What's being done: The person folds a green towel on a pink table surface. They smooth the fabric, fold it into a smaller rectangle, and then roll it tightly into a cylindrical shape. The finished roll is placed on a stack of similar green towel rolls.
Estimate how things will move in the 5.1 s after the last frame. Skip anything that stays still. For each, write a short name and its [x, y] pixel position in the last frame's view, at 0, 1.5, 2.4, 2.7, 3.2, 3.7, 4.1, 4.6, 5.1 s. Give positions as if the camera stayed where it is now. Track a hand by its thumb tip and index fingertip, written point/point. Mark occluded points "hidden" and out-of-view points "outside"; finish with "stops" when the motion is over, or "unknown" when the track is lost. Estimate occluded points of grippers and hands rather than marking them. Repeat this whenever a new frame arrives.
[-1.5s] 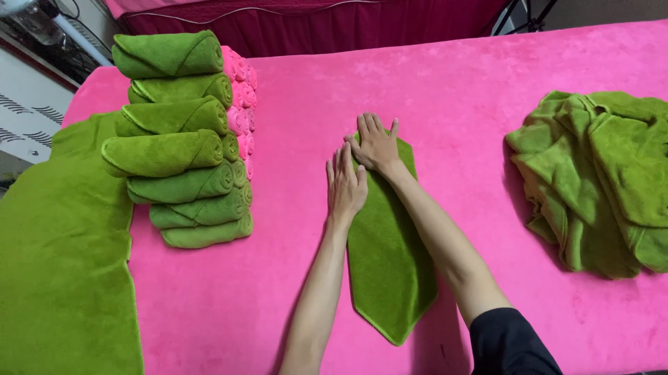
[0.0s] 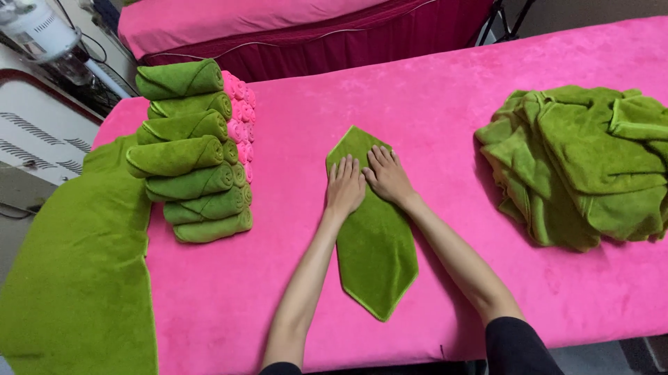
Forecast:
left hand: [364, 177]/[357, 160] [373, 268]/[368, 242] [354, 313]/[365, 283] [358, 310]/[369, 281] [368, 316]/[378, 305] [376, 313]/[376, 308] [375, 309]/[376, 297] stops
right hand: [363, 169]/[368, 152] [382, 267]/[385, 239] [407, 301]/[394, 274] [403, 302]/[388, 279] [398, 311]/[387, 295] [393, 308]/[391, 302] [394, 304]/[390, 293] [399, 307]/[389, 299] [394, 303]/[391, 299]

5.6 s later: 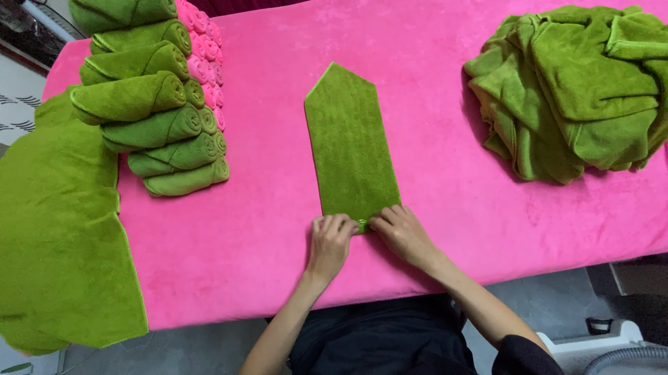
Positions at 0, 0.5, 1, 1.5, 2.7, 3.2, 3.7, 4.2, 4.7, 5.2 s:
green towel: [353, 155] [352, 153] [351, 150] [352, 149] [349, 139] [349, 136] [348, 132] [349, 135] [348, 130] [348, 128]
left hand: [352, 235]/[356, 226] [359, 231]/[362, 223] [353, 219]/[357, 217] [359, 224]/[357, 213] [349, 203]/[353, 194] [351, 195]/[350, 192] [351, 190]/[348, 181] [352, 178]/[350, 176] [353, 182]/[351, 170] [350, 169]/[351, 165]
right hand: [378, 227]/[372, 225] [378, 228]/[368, 221] [379, 211]/[376, 217] [377, 224]/[366, 212] [371, 197]/[367, 194] [374, 195]/[366, 187] [372, 182]/[366, 176] [369, 173]/[363, 169] [374, 176]/[365, 167] [365, 166]/[366, 164]

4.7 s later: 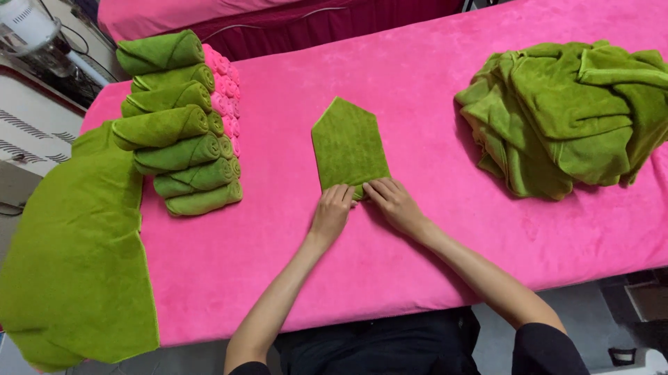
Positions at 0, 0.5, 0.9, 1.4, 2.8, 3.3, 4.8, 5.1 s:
left hand: [355, 201]/[353, 190] [352, 189]/[353, 186] [353, 179]/[354, 176] [354, 188]/[352, 180] [347, 179]/[348, 173] [347, 176]/[352, 162] [345, 166]/[346, 152] [346, 171]/[344, 156]
right hand: [374, 194]/[365, 186] [366, 186]/[368, 184] [365, 177]/[364, 175] [376, 178]/[376, 171] [366, 171]/[366, 168] [362, 167]/[370, 167] [357, 160]/[358, 158] [358, 160]/[356, 156]

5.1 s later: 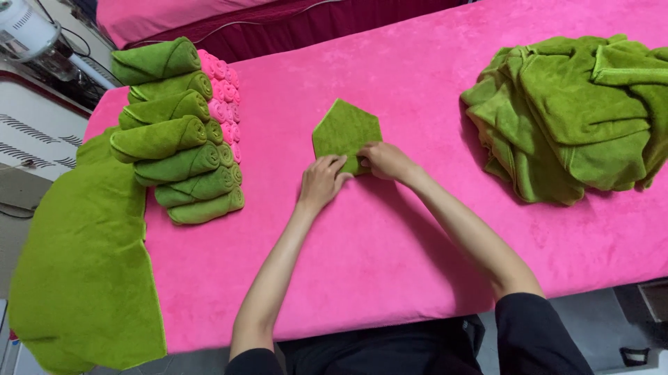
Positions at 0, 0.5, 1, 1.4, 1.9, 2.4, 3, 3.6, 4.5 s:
green towel: [348, 144] [344, 146] [342, 140] [341, 133] [340, 129] [338, 133] [340, 133] [341, 126] [343, 122]
left hand: [348, 175]/[346, 159] [343, 183]/[341, 160] [338, 159]/[339, 151] [336, 149]/[335, 138] [344, 161]/[333, 133] [332, 159]/[325, 137] [334, 157]/[321, 137] [328, 134]/[318, 133] [311, 124]/[311, 120]
right hand: [360, 163]/[359, 159] [357, 170]/[352, 157] [351, 155]/[354, 151] [348, 143]/[351, 140] [350, 150]/[347, 133] [346, 154]/[342, 133] [335, 147]/[346, 133] [329, 135]/[332, 122] [330, 117]/[339, 122]

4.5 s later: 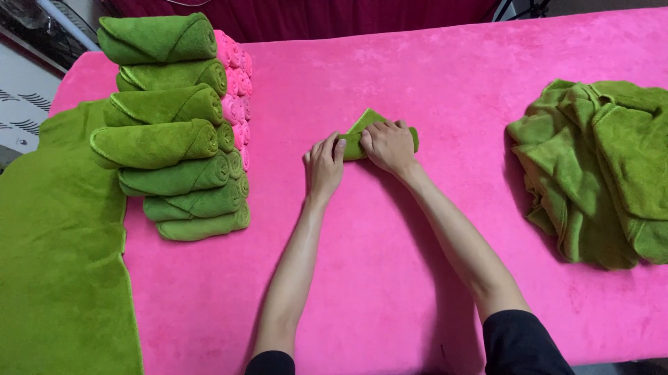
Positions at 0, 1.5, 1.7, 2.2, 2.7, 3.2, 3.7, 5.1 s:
green towel: [377, 141] [379, 122] [378, 122] [385, 148] [395, 199] [377, 225] [375, 226] [374, 231]
left hand: [343, 140]/[339, 132] [331, 138]/[325, 123] [331, 136]/[325, 124] [379, 176]/[387, 131] [391, 221]/[393, 184] [370, 219]/[375, 213] [369, 225]/[370, 224] [369, 232]/[370, 235]
right hand: [363, 132]/[370, 137] [358, 95]/[369, 103] [357, 93]/[369, 105] [398, 148]/[383, 151] [413, 198]/[419, 178] [388, 231]/[385, 221] [377, 232]/[379, 223] [378, 236]/[377, 225]

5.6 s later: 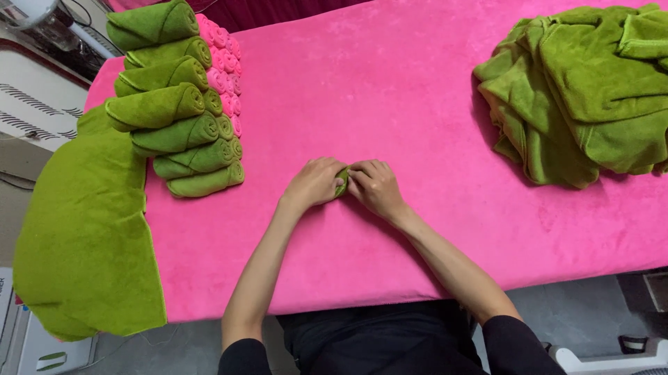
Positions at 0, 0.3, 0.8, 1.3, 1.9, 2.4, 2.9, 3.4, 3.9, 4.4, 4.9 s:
left hand: [344, 182]/[345, 169] [347, 173]/[344, 170] [340, 180]/[347, 170] [335, 177]/[344, 169] [335, 181]/[344, 166] [343, 184]/[349, 173] [353, 189]/[347, 188] [347, 190]/[347, 189] [358, 200]/[348, 177] [351, 189]/[341, 158] [354, 185]/[346, 161]
right hand: [349, 177]/[351, 176] [349, 175]/[349, 168] [350, 179]/[348, 173] [349, 177]/[348, 172] [353, 181]/[350, 174] [368, 162]/[363, 153] [376, 164]/[363, 152] [374, 163]/[361, 153] [372, 157]/[366, 145] [366, 156]/[367, 144] [355, 179]/[351, 158]

